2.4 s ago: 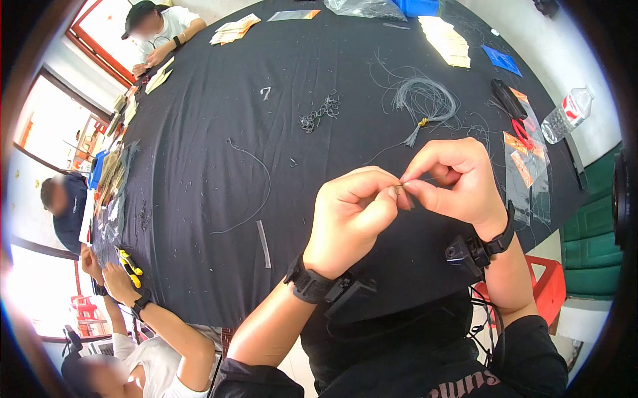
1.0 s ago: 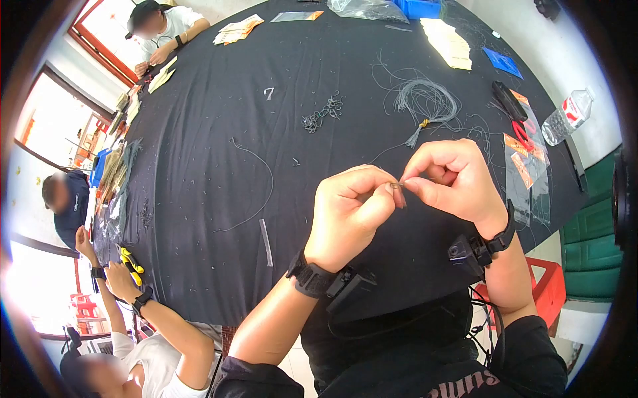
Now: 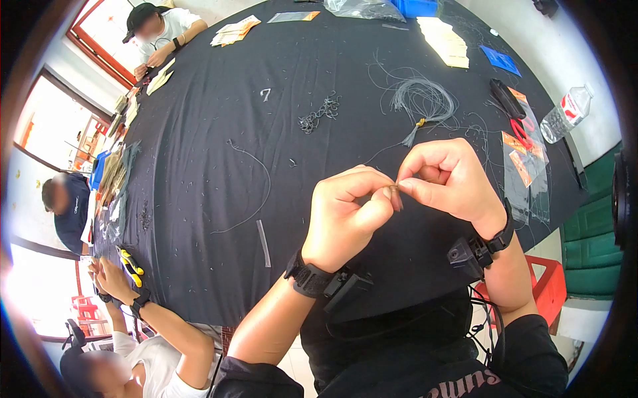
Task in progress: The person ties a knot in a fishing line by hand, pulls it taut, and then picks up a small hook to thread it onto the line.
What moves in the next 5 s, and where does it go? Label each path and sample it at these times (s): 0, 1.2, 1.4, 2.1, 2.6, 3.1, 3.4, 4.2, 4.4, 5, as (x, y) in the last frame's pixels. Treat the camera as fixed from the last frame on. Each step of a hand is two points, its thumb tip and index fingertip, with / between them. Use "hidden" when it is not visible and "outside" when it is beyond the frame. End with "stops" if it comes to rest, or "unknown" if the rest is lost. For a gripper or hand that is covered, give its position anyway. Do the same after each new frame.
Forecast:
fishing line with small hook: (395, 185) (401, 175) (403, 178) (403, 175) (409, 180) (401, 178) (389, 168) (392, 167) (393, 165) (378, 160)
left hand: (379, 193)/(393, 201) (391, 175)/(394, 174) (398, 181)/(400, 180) (389, 179)/(395, 178) (394, 186)/(396, 170) (392, 187)/(395, 174) (380, 172)/(384, 163) (378, 172)/(386, 164) (384, 172)/(387, 163) (365, 167)/(368, 162)
right hand: (406, 188)/(406, 185) (407, 164)/(396, 147) (406, 178)/(399, 169) (408, 166)/(409, 169) (409, 165)/(397, 176) (408, 165)/(392, 182) (408, 164)/(390, 173) (399, 170)/(395, 168) (398, 171)/(393, 168) (409, 160)/(386, 162)

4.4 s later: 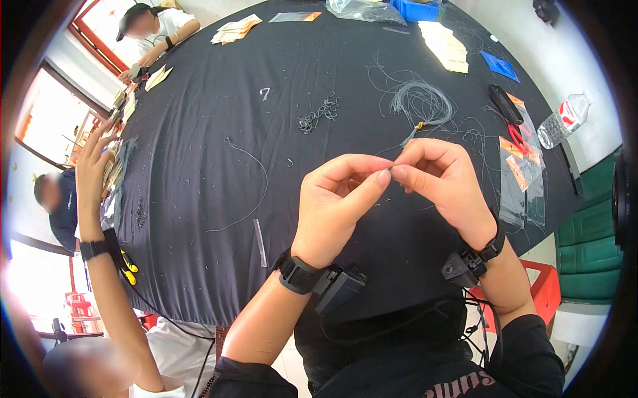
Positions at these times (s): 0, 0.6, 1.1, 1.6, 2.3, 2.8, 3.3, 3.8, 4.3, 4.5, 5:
fishing line with small hook: (392, 167) (377, 161) (329, 168) (289, 199) (282, 199) (282, 199) (282, 199) (282, 199) (256, 191) (239, 174) (239, 174)
left hand: (383, 173)/(386, 164) (365, 168)/(367, 163) (306, 189)/(307, 183) (233, 240)/(233, 237) (227, 282)/(224, 270) (247, 328)/(244, 315) (258, 328)/(240, 304) (230, 256)/(210, 239) (380, 227)/(373, 197) (427, 147)/(418, 136) (413, 124)/(412, 124)
right hand: (397, 172)/(393, 170) (409, 162)/(385, 164) (552, 210)/(544, 162) unknown

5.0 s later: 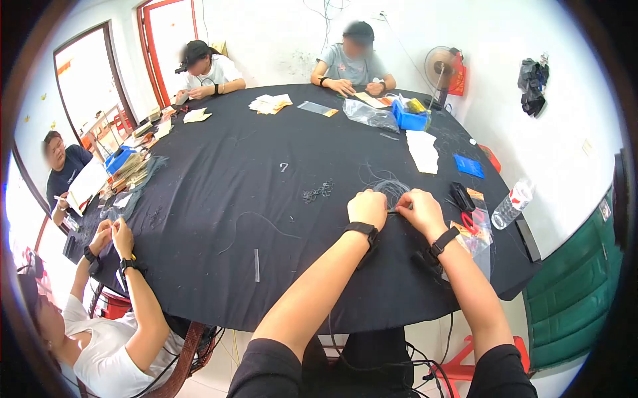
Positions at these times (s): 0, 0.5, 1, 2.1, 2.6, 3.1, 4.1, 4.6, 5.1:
plain strand of fishing line: (395, 209) (403, 201) (415, 191) hidden hidden (434, 245) (390, 270) (377, 277) (386, 250)
left hand: (381, 208)/(381, 208) (380, 210)/(380, 208) (380, 209)/(379, 207) (298, 282)/(274, 250) (244, 257)/(230, 243) (228, 231)/(214, 221) (368, 257)/(377, 257) (368, 298)/(377, 300) (309, 323)/(324, 327)
right hand: (400, 210)/(403, 208) (410, 201)/(411, 200) (426, 187)/(428, 186) (467, 155)/(462, 148) (490, 158)/(483, 153) (472, 170)/(462, 171) (374, 262)/(380, 244) (382, 258)/(386, 268) (419, 183)/(419, 186)

